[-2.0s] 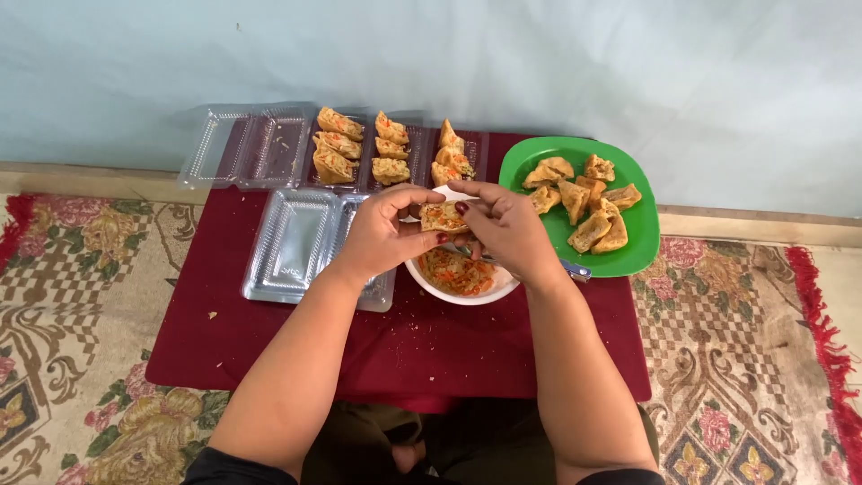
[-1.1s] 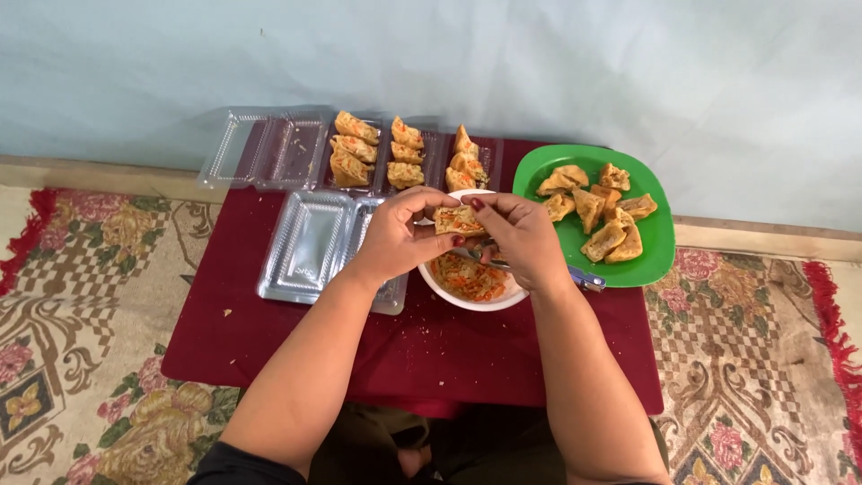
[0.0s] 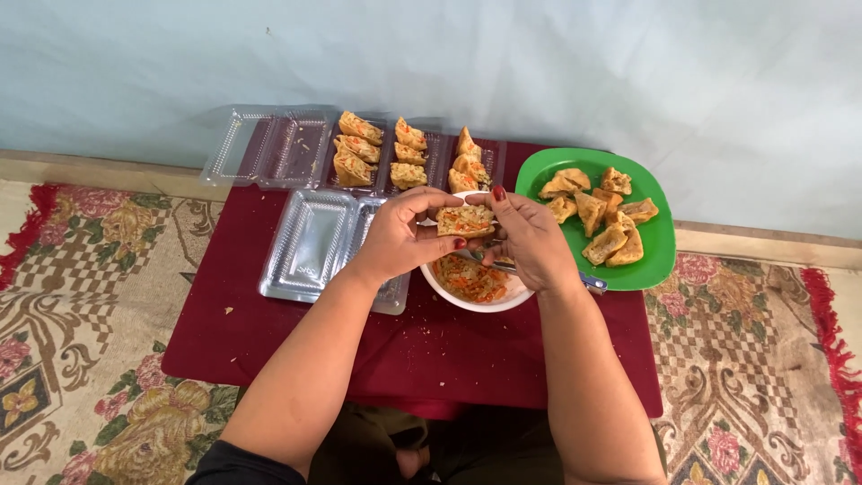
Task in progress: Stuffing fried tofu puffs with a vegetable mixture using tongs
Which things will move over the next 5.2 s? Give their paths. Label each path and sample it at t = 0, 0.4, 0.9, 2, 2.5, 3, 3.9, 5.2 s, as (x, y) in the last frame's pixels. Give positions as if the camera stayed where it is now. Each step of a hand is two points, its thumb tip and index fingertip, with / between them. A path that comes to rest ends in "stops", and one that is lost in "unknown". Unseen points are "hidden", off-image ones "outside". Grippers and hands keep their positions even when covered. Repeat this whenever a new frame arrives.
stuffed fried tofu puff: (465, 221) (461, 214) (457, 217) (457, 215) (464, 223) (459, 217) (463, 225) (458, 195)
left hand: (467, 243)/(461, 200) (464, 238)/(455, 195) (461, 237)/(455, 199) (466, 233)/(457, 193) (463, 243)/(463, 202) (461, 241)/(459, 198) (457, 245)/(461, 208) (456, 222)/(439, 187)
right hand: (498, 185)/(471, 198) (500, 183)/(472, 181) (484, 205)/(478, 199) (472, 200)/(471, 181) (463, 221)/(466, 209) (479, 205)/(468, 198) (495, 210)/(475, 197) (475, 211)/(480, 173)

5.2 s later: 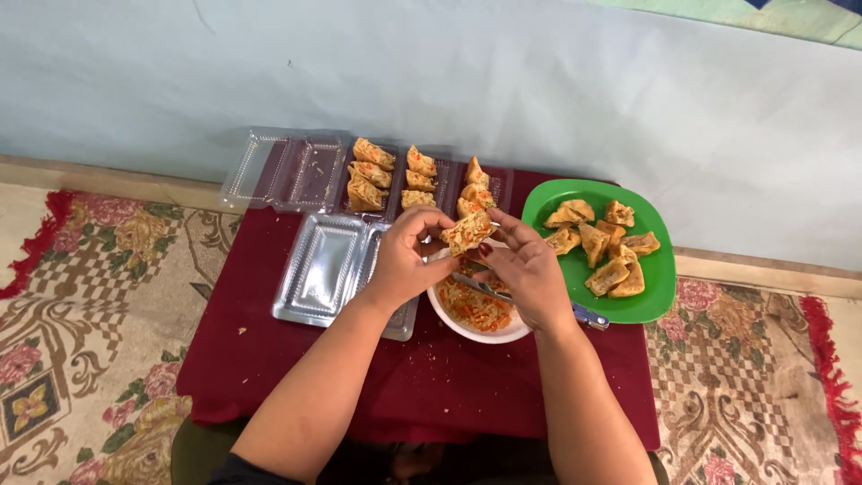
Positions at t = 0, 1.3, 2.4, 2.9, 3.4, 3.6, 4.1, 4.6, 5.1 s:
stuffed fried tofu puff: (469, 233) (461, 265) (460, 255) (318, 150) stops
left hand: (466, 259)/(451, 225) (456, 251)/(457, 246) (456, 252)/(448, 241) (314, 152)/(299, 143) (310, 150)/(301, 148) (314, 155)/(304, 150) (339, 187)/(334, 179) (331, 183)/(329, 178) (309, 159)/(306, 143)
right hand: (485, 250)/(491, 211) (479, 270)/(475, 234) (487, 239)/(475, 229) (488, 249)/(477, 235) (472, 254)/(464, 242) (473, 256)/(465, 243) (477, 253)/(471, 241) (496, 240)/(498, 230) (503, 237)/(503, 231)

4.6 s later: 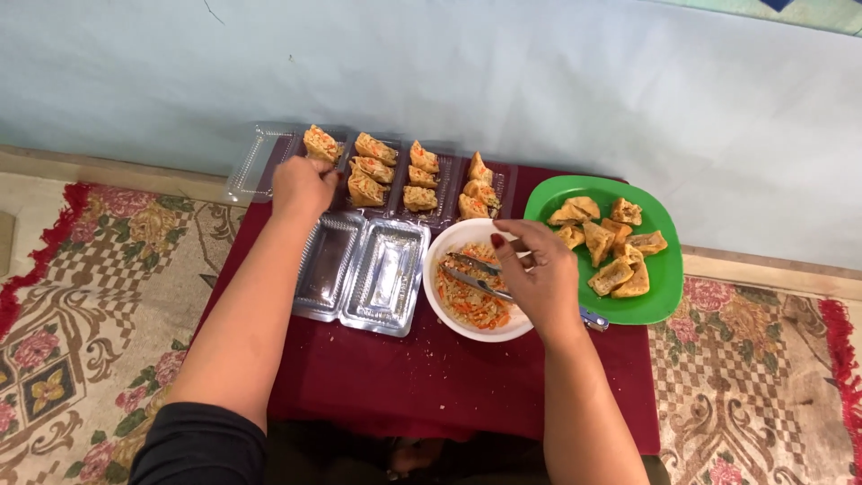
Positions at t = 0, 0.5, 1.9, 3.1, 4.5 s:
slit fried tofu puff: (598, 240) (598, 240) (596, 238) (518, 260) (439, 215)
left hand: (334, 176)/(332, 172) (311, 153)/(308, 137) (440, 230)/(442, 236) (481, 288)/(479, 241) (448, 243)/(437, 187)
right hand: (493, 237)/(495, 226) (500, 233)/(500, 227) (594, 253)/(602, 233) (525, 275)/(528, 246) (487, 302)/(489, 262)

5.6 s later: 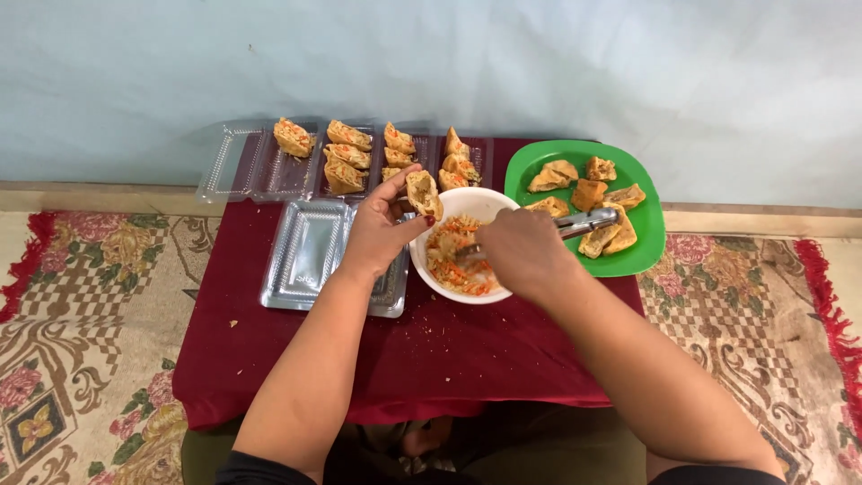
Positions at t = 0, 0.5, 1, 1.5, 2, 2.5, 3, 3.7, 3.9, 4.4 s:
metal tongs: (536, 234) (530, 246) (540, 237) (521, 251) (555, 237) (552, 243) (553, 246) (554, 241) (553, 249) (540, 249)
right hand: (506, 246)/(501, 252) (494, 264)/(484, 255) (514, 245)/(510, 240) (485, 259)/(475, 254) (531, 239)/(525, 217) (536, 246)/(513, 213) (533, 260)/(509, 223) (538, 245)/(517, 217) (538, 258)/(515, 228) (528, 257)/(506, 233)

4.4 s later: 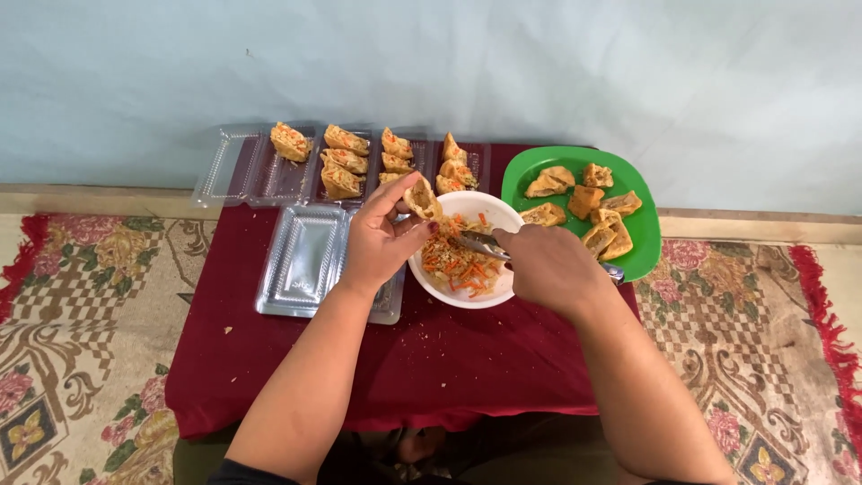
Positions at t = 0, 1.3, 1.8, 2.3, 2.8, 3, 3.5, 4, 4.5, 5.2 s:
slit fried tofu puff: (422, 199) (427, 200) (432, 202) (434, 203) (436, 205) (436, 206) (436, 208) (442, 213) (443, 212) (433, 208)
metal tongs: (536, 256) (528, 220) (536, 216) (558, 230) (560, 225) (553, 229) (550, 238) (549, 231) (548, 226) (541, 251)
left hand: (433, 227)/(413, 175) (447, 224)/(415, 174) (448, 231)/(415, 178) (446, 233)/(422, 182) (441, 231)/(425, 180) (442, 231)/(427, 183) (440, 232)/(428, 182) (445, 240)/(437, 186) (446, 240)/(435, 184) (438, 240)/(430, 182)
right hand: (524, 265)/(502, 240) (510, 231)/(485, 202) (528, 229)/(501, 197) (560, 239)/(506, 206) (567, 237)/(510, 196) (546, 230)/(501, 197) (538, 243)/(496, 197) (535, 239)/(495, 197) (538, 240)/(491, 196) (518, 246)/(518, 243)

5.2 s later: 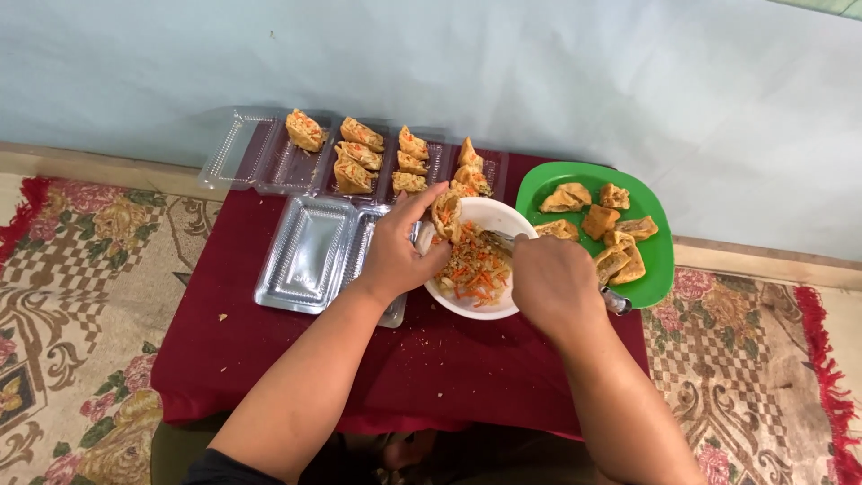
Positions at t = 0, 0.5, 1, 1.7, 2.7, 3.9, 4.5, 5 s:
slit fried tofu puff: (447, 213) (450, 214) (448, 216) (448, 220) (462, 255) (463, 249) (460, 239) (450, 220)
metal tongs: (552, 268) (548, 259) (553, 255) (562, 240) (562, 253) (569, 253) (563, 267) (559, 269)
left hand: (448, 246)/(447, 186) (453, 246)/(452, 186) (452, 247)/(450, 187) (448, 249)/(453, 192) (439, 280)/(476, 236) (441, 277)/(475, 225) (448, 262)/(470, 211) (451, 249)/(454, 193)
right hand: (529, 261)/(529, 258) (532, 266)/(523, 233) (537, 262)/(527, 224) (543, 247)/(507, 227) (528, 259)/(504, 249) (554, 266)/(507, 246) (560, 277)/(514, 233) (550, 272)/(508, 220)

